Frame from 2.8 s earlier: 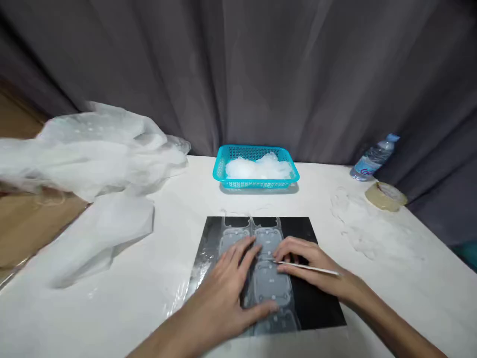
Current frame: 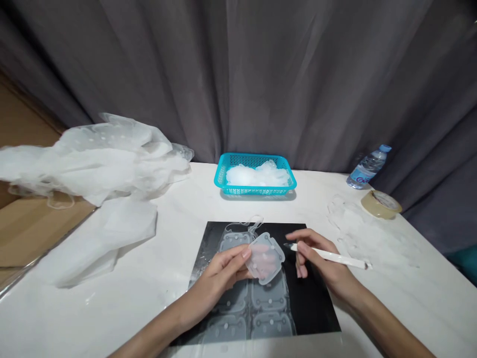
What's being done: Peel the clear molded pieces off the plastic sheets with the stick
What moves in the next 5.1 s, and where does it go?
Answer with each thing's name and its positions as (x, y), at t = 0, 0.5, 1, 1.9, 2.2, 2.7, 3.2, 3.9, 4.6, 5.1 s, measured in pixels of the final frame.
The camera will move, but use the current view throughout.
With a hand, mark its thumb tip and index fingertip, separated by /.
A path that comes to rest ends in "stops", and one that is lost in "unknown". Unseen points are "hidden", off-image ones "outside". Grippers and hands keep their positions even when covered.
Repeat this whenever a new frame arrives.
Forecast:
white craft knife stick: (329, 257) (322, 283) (309, 290) (313, 291) (321, 272) (313, 271) (266, 281) (269, 291) (307, 209) (292, 232)
clear molded plastic sheet: (250, 296) (250, 296) (250, 296) (250, 296) (250, 296) (250, 296) (250, 296) (250, 296) (244, 305) (239, 308)
clear molded piece: (265, 259) (263, 254) (261, 268) (257, 272) (266, 249) hidden hidden hidden hidden hidden
clear molded piece: (234, 245) (234, 245) (234, 245) (234, 245) (234, 245) (234, 245) (234, 245) (234, 245) (266, 201) (227, 244)
left hand: (253, 249)/(271, 252) (256, 249)/(271, 254) (257, 254)/(254, 274) (265, 250)/(260, 256) (271, 230)/(263, 236) (231, 209)/(228, 205) (234, 276)/(231, 238) (236, 283)/(231, 229) (234, 282)/(220, 228) (235, 262)/(226, 219)
right hand: (299, 243)/(287, 239) (280, 255)/(282, 264) (274, 271)/(275, 270) (275, 269)/(279, 277) (287, 249)/(286, 259) (288, 245)/(277, 239) (239, 281)/(241, 281) (242, 280)/(240, 283) (290, 189)/(283, 191) (261, 227)/(255, 231)

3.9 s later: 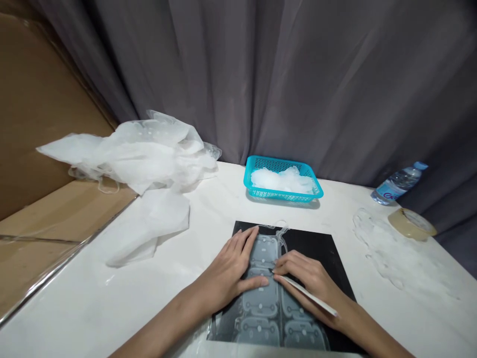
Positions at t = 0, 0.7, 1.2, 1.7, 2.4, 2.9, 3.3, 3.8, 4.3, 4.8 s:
white craft knife stick: (306, 293) (344, 216) (332, 237) (353, 248) (292, 281) (300, 282) (326, 238) (314, 279) (311, 260) (309, 257)
clear molded plastic sheet: (277, 298) (279, 303) (280, 305) (283, 305) (283, 305) (283, 307) (288, 299) (283, 303) stops
clear molded piece: (264, 251) (309, 203) (283, 238) (269, 240) (262, 238) (265, 242) (261, 243) (265, 244) (272, 246) (273, 240)
left hand: (267, 281)/(261, 228) (261, 280)/(250, 225) (269, 259)/(258, 217) (276, 240)/(271, 239) (272, 245)/(259, 239) (278, 255)/(263, 244) (278, 256)/(265, 241) (275, 249)/(271, 241) (272, 246)/(278, 246) (271, 246)/(276, 262)
right hand: (277, 279)/(273, 282) (328, 194)/(316, 195) (300, 229)/(290, 232) (328, 219)/(313, 229) (273, 258)/(277, 270) (287, 253)/(289, 272) (310, 225)/(312, 241) (285, 255)/(285, 251) (290, 238)/(289, 248) (289, 234)/(291, 243)

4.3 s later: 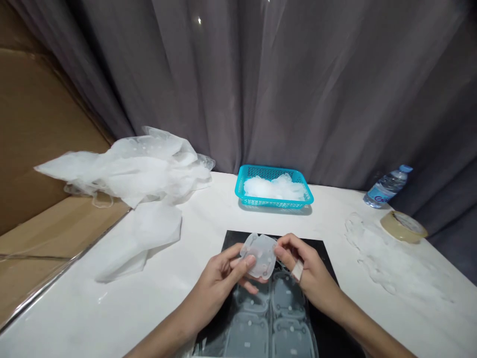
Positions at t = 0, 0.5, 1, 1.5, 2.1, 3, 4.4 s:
white craft knife stick: (297, 270) (297, 266) (290, 279) (289, 284) (302, 267) (296, 186) (337, 278)
clear molded plastic sheet: (270, 318) (270, 318) (270, 318) (270, 318) (270, 318) (267, 311) (277, 294)
left hand: (258, 256)/(266, 256) (257, 257)/(265, 272) (252, 256)/(263, 263) (250, 253)/(252, 271) (248, 256)/(253, 253) (257, 290)/(266, 273) (284, 299)/(281, 267)
right hand: (276, 248)/(278, 258) (276, 243)/(280, 252) (266, 265)/(272, 264) (270, 272)/(274, 270) (278, 250)/(272, 261) (296, 187)/(291, 187) (326, 263)/(303, 282)

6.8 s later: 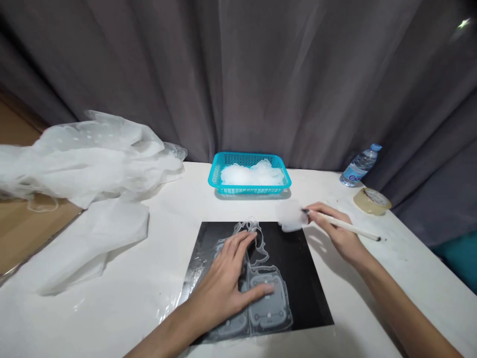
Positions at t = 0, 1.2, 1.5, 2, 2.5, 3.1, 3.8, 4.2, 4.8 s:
white craft knife stick: (343, 225) (319, 270) (313, 274) (319, 269) (321, 273) (318, 277) (328, 273) (299, 206) (295, 183)
clear molded plastic sheet: (248, 286) (250, 295) (250, 295) (250, 295) (250, 295) (250, 295) (250, 297) (247, 285) (245, 293)
clear molded piece: (292, 216) (272, 266) (267, 277) (267, 260) (264, 273) (267, 279) (282, 275) (263, 203) hidden
left hand: (266, 284)/(256, 235) (261, 274)/(265, 252) (254, 257)/(251, 268) (252, 251)/(250, 250) (250, 261)/(240, 269) (254, 252)/(251, 260) (242, 270)/(242, 271) (236, 276)/(233, 269) (241, 295)/(240, 260)
right hand: (311, 214)/(306, 217) (281, 246)/(282, 259) (277, 253)/(275, 262) (277, 260)/(279, 267) (277, 260)/(278, 268) (279, 267)/(276, 269) (285, 246)/(285, 255) (270, 192)/(271, 201) (279, 169)/(282, 181)

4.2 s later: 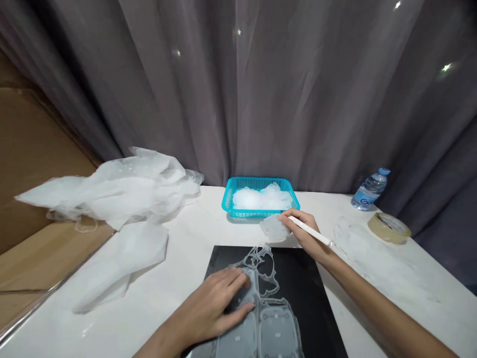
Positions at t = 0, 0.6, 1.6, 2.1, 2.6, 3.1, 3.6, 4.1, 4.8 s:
white craft knife stick: (309, 231) (305, 207) (277, 326) outside (315, 242) (314, 286) (309, 285) (316, 287) (307, 333)
clear molded plastic sheet: (259, 314) (257, 323) (258, 341) (258, 341) (260, 334) (254, 354) stops
clear molded piece: (244, 285) (244, 285) (244, 285) (244, 285) (286, 230) (260, 286) (258, 290) (258, 289) (250, 315)
left hand: (248, 303)/(246, 295) (253, 325)/(252, 286) (243, 336)/(248, 275) (244, 338)/(250, 267) (244, 338)/(239, 255) (242, 289)/(249, 257) (241, 277)/(256, 279) (249, 279)/(254, 286) (248, 287)/(247, 297)
right hand: (280, 216)/(282, 225) (289, 193)/(293, 204) (249, 327)/(245, 325) (255, 325)/(247, 320) (299, 225)/(294, 232) (283, 276)/(277, 287) (282, 279)/(270, 279) (286, 268)/(273, 266) (266, 299)/(271, 318)

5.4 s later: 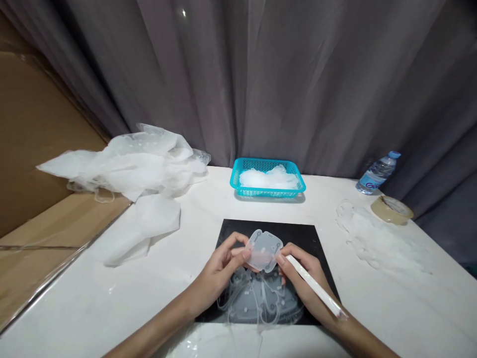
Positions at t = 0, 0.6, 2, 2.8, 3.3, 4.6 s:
white craft knife stick: (313, 284) (324, 290) (313, 306) (308, 261) (299, 247) (308, 283)
clear molded plastic sheet: (261, 300) (261, 300) (261, 300) (267, 290) (261, 292) (268, 288)
clear molded piece: (264, 251) (271, 258) (267, 277) (266, 243) hidden hidden
left hand: (252, 248)/(251, 252) (259, 268)/(257, 269) (256, 269)/(261, 277) (256, 291)/(254, 270) (250, 294)/(246, 294) (253, 247)/(254, 250)
right hand: (278, 256)/(280, 271) (283, 255)/(286, 273) (288, 275)/(282, 272) (281, 232)/(280, 240) (276, 228)/(273, 227) (276, 259)/(281, 264)

